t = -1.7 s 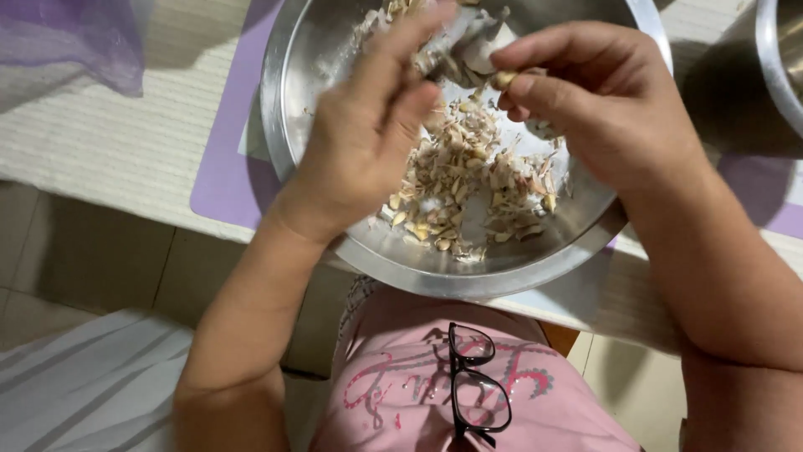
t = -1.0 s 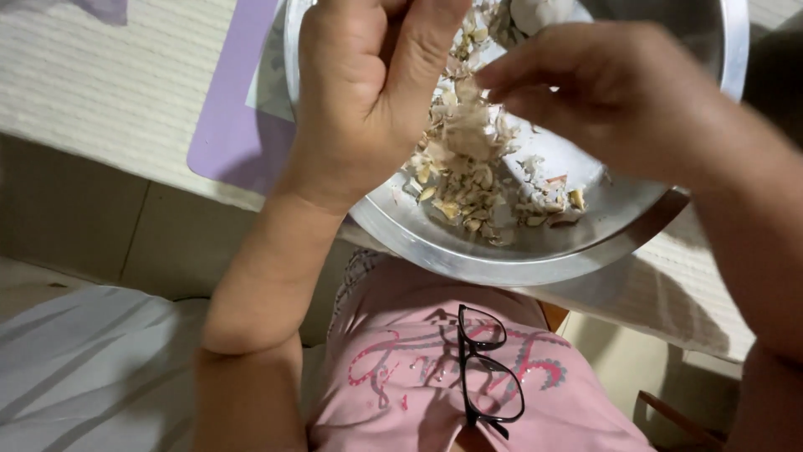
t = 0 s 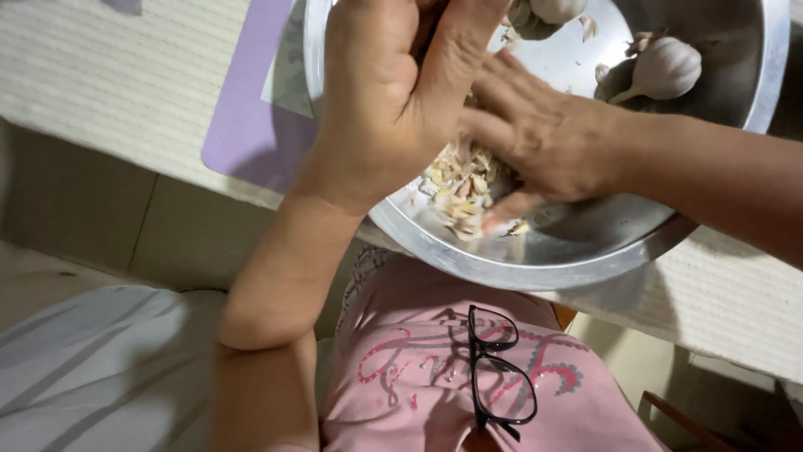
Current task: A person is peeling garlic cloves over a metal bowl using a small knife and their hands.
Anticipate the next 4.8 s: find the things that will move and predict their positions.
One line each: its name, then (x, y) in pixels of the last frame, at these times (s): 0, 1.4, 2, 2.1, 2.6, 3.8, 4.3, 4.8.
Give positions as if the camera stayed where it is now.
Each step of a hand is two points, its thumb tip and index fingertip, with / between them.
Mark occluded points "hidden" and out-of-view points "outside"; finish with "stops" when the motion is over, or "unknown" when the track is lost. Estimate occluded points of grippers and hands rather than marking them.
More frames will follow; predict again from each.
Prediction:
small knife with green handle: hidden hidden hidden hidden hidden (654, 13) outside outside
pile of garlic peels: (462, 182) (460, 125) (455, 128) (461, 126) (506, 117) stops
garlic clove: hidden hidden hidden hidden hidden (664, 5) outside outside
left hand: (488, 0)/outside outside outside/(444, 12) outside/(452, 1) outside/(475, 10) (625, 48)/outside (638, 16)/outside outside
right hand: (489, 237)/(432, 118) (476, 114)/(458, 114) (463, 127)/(437, 135) (447, 128)/(479, 128) (510, 97)/(509, 69) (680, 2)/outside outside outside

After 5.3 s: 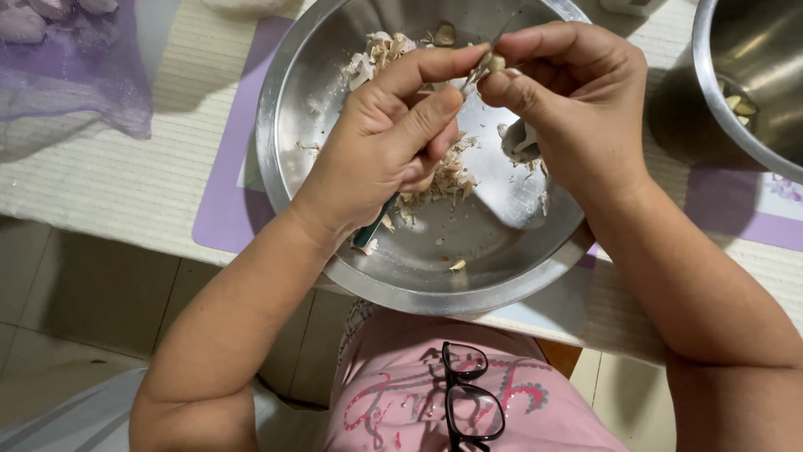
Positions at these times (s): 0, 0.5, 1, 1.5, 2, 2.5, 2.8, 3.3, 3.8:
small knife with green handle: (467, 87) (429, 77) (477, 95) (481, 92) (470, 94) (475, 103) (473, 102) (474, 113) (476, 111)
garlic clove: (496, 63) (513, 48) (503, 62) (504, 64) (503, 70) stops
left hand: (455, 96)/(482, 56) (440, 90)/(446, 25) (466, 118)/(486, 61) (463, 121)/(481, 67) (456, 115)/(480, 66) (464, 124)/(486, 74) (464, 124)/(488, 71) (470, 133)/(487, 63) (467, 135)/(489, 75)
right hand: (487, 81)/(503, 49) (526, 51)/(529, 29) (510, 65)/(517, 45) (508, 72)/(517, 52) (509, 77)/(522, 58) (508, 86)/(511, 54) (506, 88)/(514, 49) (517, 82)/(523, 47) (513, 94)/(513, 55)

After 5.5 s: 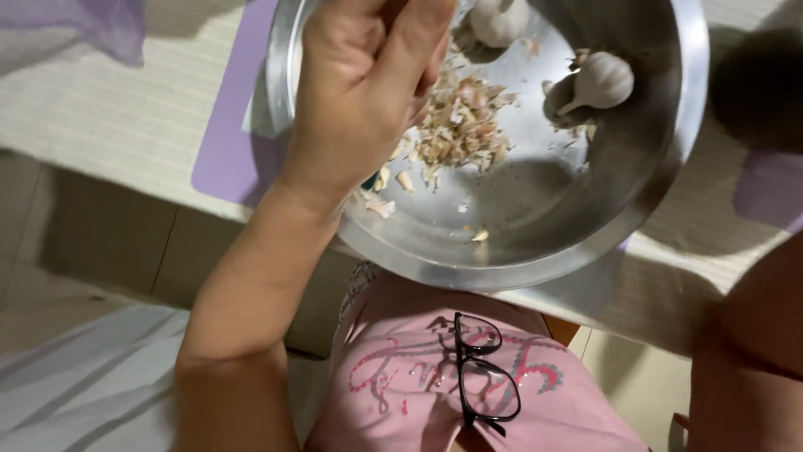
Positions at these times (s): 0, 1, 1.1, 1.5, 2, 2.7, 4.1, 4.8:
small knife with green handle: (370, 181) (467, 103) (477, 95) (520, 61) (526, 58) (525, 57) (537, 67) (546, 55)
garlic clove: hidden hidden (495, 35) (568, 2) (571, 4) (556, 17) (570, 7) (573, 13)
left hand: (441, 4)/(450, 19) (449, 4)/outside (454, 4)/outside (518, 80)/outside (518, 80)/(558, 10) (514, 81)/(542, 28) (521, 93)/(550, 8) (497, 85)/(553, 28)
right hand: (648, 90)/(606, 67) (452, 81)/(442, 79) (489, 59)/(470, 37) (565, 11)/outside (555, 31)/outside (551, 36)/(539, 6) (571, 17)/outside (562, 45)/(556, 5)

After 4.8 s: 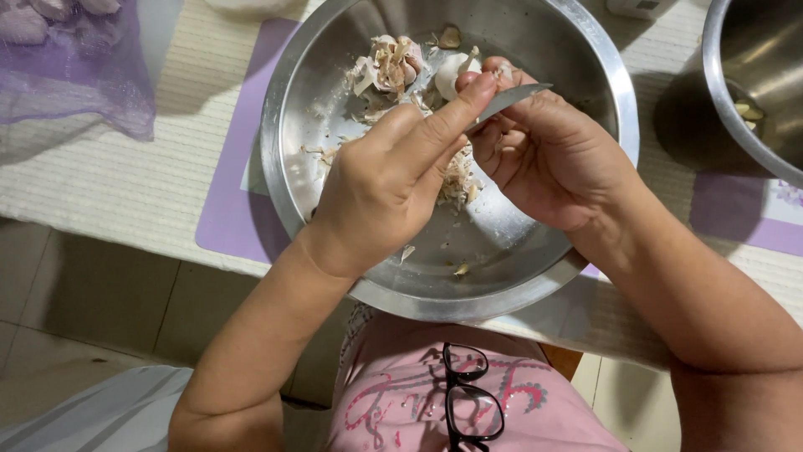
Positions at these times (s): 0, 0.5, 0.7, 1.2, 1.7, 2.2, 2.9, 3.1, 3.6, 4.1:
small knife with green handle: (483, 113) (463, 116) (457, 112) (412, 78) (457, 119) (456, 111) (460, 115) (461, 117) (415, 90) (468, 120)
garlic clove: (506, 77) (496, 84) (489, 85) (485, 87) (503, 78) (504, 78) (501, 80) (497, 89) (492, 88) (502, 92)
left hand: (450, 137)/(482, 95) (457, 138)/(477, 88) (448, 131)/(471, 82) (413, 103)/(421, 31) (454, 139)/(473, 82) (449, 132)/(473, 79) (449, 134)/(472, 91) (451, 137)/(475, 93) (426, 114)/(442, 56) (463, 142)/(480, 88)
right hand: (500, 101)/(492, 70) (501, 96)/(488, 63) (499, 100)/(480, 59) (498, 95)/(494, 70) (500, 93)/(500, 62) (500, 93)/(512, 59) (496, 98)/(498, 55) (496, 104)/(498, 51) (500, 103)/(502, 40) (483, 100)/(540, 10)

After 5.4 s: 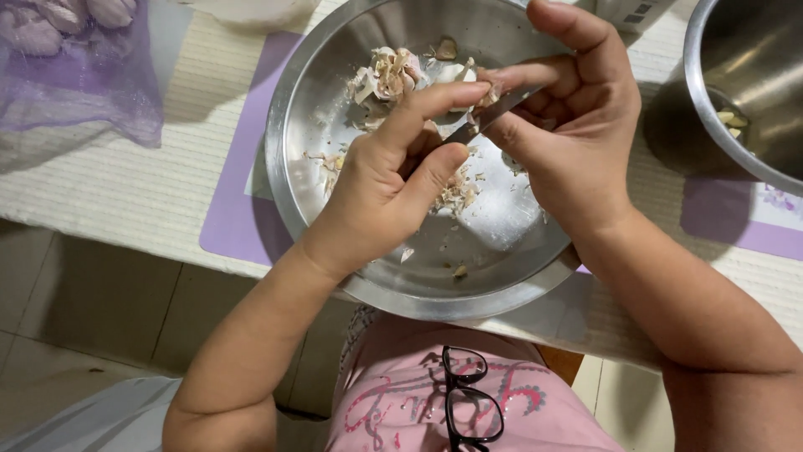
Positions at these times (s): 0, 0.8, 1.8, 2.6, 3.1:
small knife with green handle: (467, 131) (435, 95) (464, 128) (416, 90) (465, 138)
garlic clove: (488, 98) (494, 87) (491, 97) (506, 78) (494, 99)
left hand: (467, 151)/(481, 95) (430, 118)/(446, 64) (459, 145)/(474, 101) (417, 114)/(416, 62) (465, 155)/(488, 96)
right hand: (480, 109)/(540, 21) (491, 105)/(532, 11) (485, 107)/(564, 2) (511, 86)/(523, 25) (505, 100)/(506, 36)

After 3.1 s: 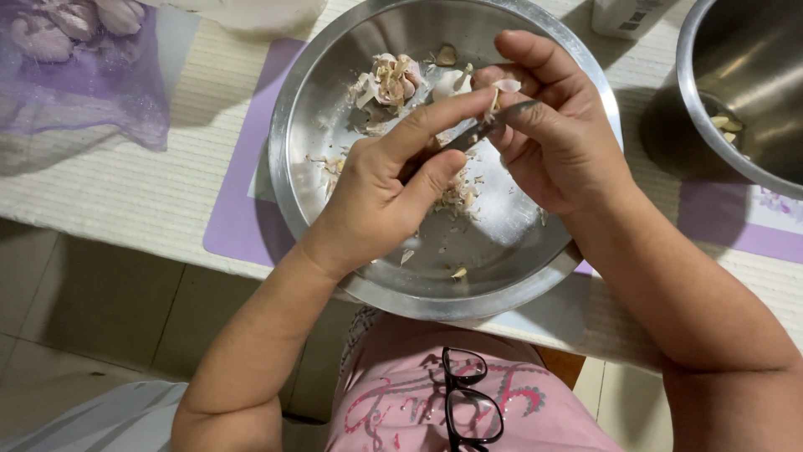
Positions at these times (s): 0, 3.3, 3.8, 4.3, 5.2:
small knife with green handle: (464, 139) hidden hidden (261, 164) (451, 139)
garlic clove: hidden hidden (394, 193) (452, 109) (476, 120)
right hand: (503, 104)/(504, 42) (404, 236)/(393, 222) (404, 197)/(397, 189) (447, 122)/(456, 96) (476, 137)/(497, 124)

